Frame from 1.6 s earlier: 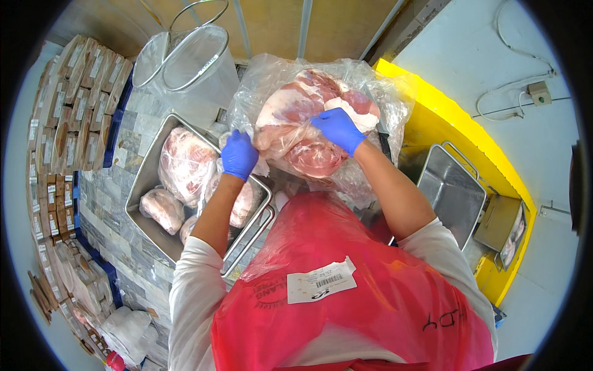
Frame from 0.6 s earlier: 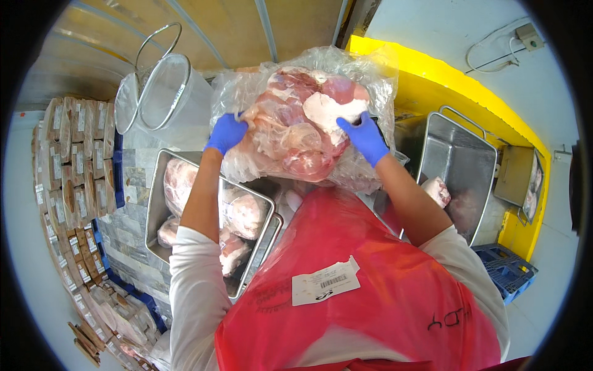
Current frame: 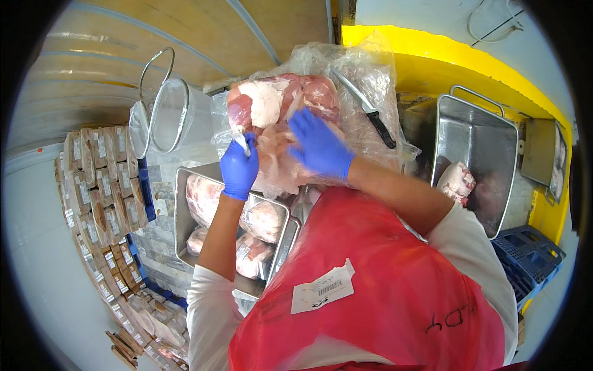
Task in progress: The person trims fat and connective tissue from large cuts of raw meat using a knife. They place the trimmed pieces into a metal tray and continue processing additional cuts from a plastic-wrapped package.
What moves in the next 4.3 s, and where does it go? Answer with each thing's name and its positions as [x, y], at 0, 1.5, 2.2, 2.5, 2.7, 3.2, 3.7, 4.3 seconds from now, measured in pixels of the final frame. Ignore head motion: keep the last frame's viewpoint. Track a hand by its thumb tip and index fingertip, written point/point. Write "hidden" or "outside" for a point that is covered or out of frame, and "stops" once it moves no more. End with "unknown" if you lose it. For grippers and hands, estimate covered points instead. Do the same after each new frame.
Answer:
large raw meat cut: [283, 125] [296, 130] [304, 127] [309, 122] [304, 123] [310, 116] [306, 123] [304, 116]
black-handled knife: [366, 107] [361, 159] [350, 122] [358, 127] [349, 138] [353, 122] [338, 98] [340, 122]
clear plastic meat wrapper: [276, 160] [280, 143] [288, 141] [293, 140] [290, 143] [295, 137] [292, 145] [292, 138]
left hand: [256, 144]/[253, 135] [265, 86]/[248, 88] [269, 102]/[251, 93] [276, 104]/[256, 97] stops
right hand: [292, 147]/[294, 119] [384, 195]/[385, 175] [381, 139]/[370, 124] [381, 159]/[377, 137] [362, 177]/[363, 153] [378, 154]/[374, 132] [367, 112]/[360, 98] [364, 158]/[361, 133]

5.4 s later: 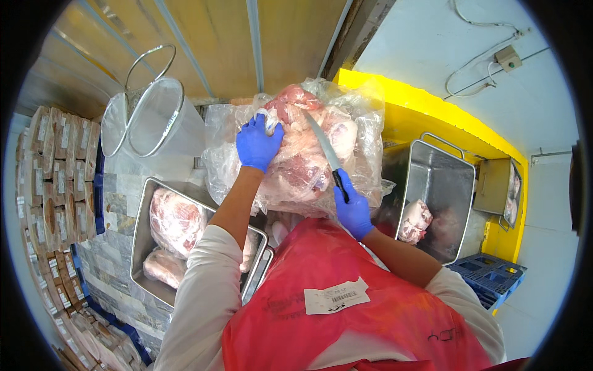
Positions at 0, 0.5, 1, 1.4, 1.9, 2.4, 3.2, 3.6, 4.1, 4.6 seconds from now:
large raw meat cut: [304, 142] [303, 147] [295, 147] [303, 150] [309, 150] [301, 150] [301, 163] [294, 163] [294, 157] [291, 152]
black-handled knife: [330, 155] [358, 169] [361, 164] [360, 157] [376, 168] [371, 163] [400, 234] [390, 191] [368, 164] [373, 149]
clear plastic meat wrapper: [287, 165] [288, 164] [280, 165] [287, 169] [286, 166] [277, 160] [277, 174] [270, 172] [272, 169] [274, 166]
left hand: [281, 126]/[265, 116] [296, 117]/[278, 108] [285, 114]/[276, 116] [300, 118]/[287, 122] [307, 139]/[300, 143] [316, 127]/[306, 131] [301, 156]/[296, 155] [301, 152]/[291, 130] [286, 140]/[254, 119] [290, 141]/[263, 116]
right hand: [337, 191]/[343, 171] [372, 207]/[376, 182] [379, 202]/[384, 180] [383, 191]/[384, 172] [398, 202]/[399, 183] [389, 198]/[391, 178] [400, 244]/[398, 227] [417, 228]/[417, 207] [413, 187]/[395, 164] [414, 161]/[404, 140]

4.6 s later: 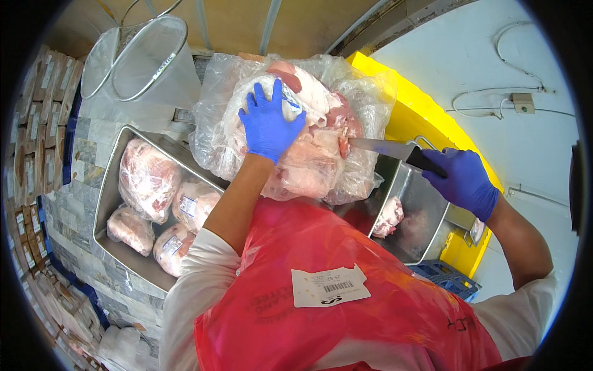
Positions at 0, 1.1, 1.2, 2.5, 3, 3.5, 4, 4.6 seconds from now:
large raw meat cut: [300, 128] [301, 128] [305, 129] [297, 126] [295, 127] [291, 111] stops
black-handled knife: [394, 150] [371, 173] [374, 175] [385, 204] [392, 193] [363, 172] [349, 168] [363, 145]
clear plastic meat wrapper: [278, 139] [277, 141] [281, 142] [271, 125] [273, 132] [266, 113] [256, 109] [252, 110]
left hand: [301, 115]/[279, 81] [294, 102]/[287, 72] [308, 122]/[307, 92] [316, 157]/[303, 151] [281, 116]/[264, 91] [263, 94]/[250, 72] [252, 89]/[243, 67] [284, 161]/[289, 145]
right hand: [431, 175]/[427, 152] [379, 191]/[384, 176] [384, 198]/[390, 184] [391, 228]/[399, 211] [415, 211]/[414, 193] [390, 192]/[388, 172] [367, 181]/[366, 167] [360, 172]/[367, 163]

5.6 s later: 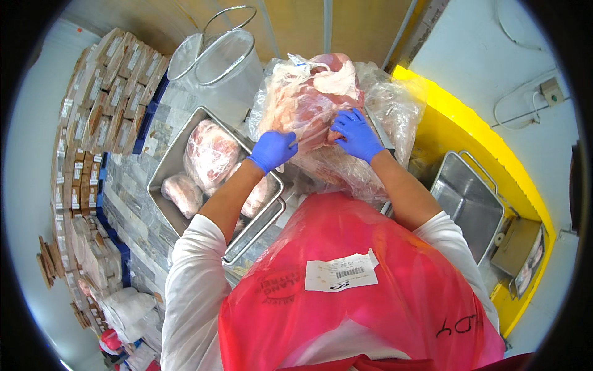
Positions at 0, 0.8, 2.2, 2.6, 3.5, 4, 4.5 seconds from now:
clear plastic meat wrapper: [283, 109] [283, 113] [282, 134] [278, 138] [289, 168] [285, 158] [263, 126]
left hand: [295, 145]/[290, 142] [311, 148]/[316, 141] [309, 171]/[305, 166] [339, 153]/[332, 151] [308, 205]/[303, 202] [282, 135]/[267, 125] [261, 111]/[251, 112]
right hand: [339, 139]/[335, 132] [342, 141]/[341, 137] [349, 141]/[346, 136] [345, 139]/[343, 134] [345, 138]/[348, 135] [349, 137]/[352, 132] [352, 135]/[354, 132]

